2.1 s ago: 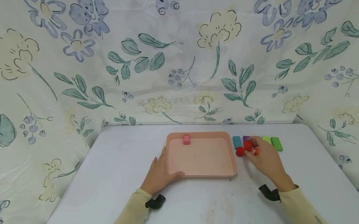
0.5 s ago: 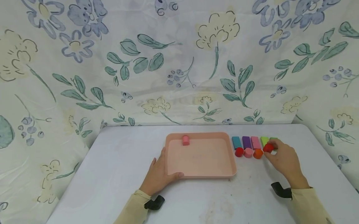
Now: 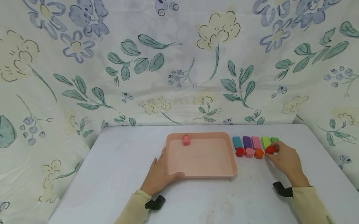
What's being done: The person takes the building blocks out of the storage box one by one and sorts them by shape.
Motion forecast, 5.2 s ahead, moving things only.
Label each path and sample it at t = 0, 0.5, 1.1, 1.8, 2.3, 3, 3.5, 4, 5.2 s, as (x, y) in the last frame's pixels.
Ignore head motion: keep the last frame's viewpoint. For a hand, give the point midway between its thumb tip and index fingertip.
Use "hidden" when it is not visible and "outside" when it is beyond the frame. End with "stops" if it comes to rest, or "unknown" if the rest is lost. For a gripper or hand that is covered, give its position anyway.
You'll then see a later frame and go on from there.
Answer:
right hand: (259, 151) (258, 153) (258, 154) (255, 148) (241, 146) (220, 142) (205, 138) (193, 137) (178, 139)

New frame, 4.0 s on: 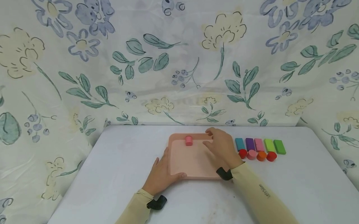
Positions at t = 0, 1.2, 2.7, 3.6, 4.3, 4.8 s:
pink cylinder block: (189, 141) (188, 141) (191, 139) (198, 139) (209, 140) (218, 142)
right hand: (195, 137) (180, 139) (181, 138) (188, 138) (198, 139) (207, 141)

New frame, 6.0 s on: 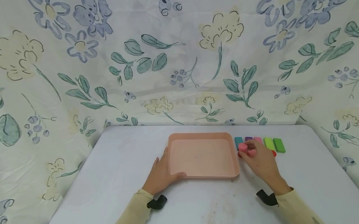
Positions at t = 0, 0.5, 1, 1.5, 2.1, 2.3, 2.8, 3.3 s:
pink cylinder block: (243, 148) (253, 150) (263, 149) (273, 147) (281, 148) (283, 149) (283, 152) (284, 153)
right hand: (232, 148) (242, 149) (252, 148) (262, 146) (269, 147) (271, 148) (272, 152) (273, 153)

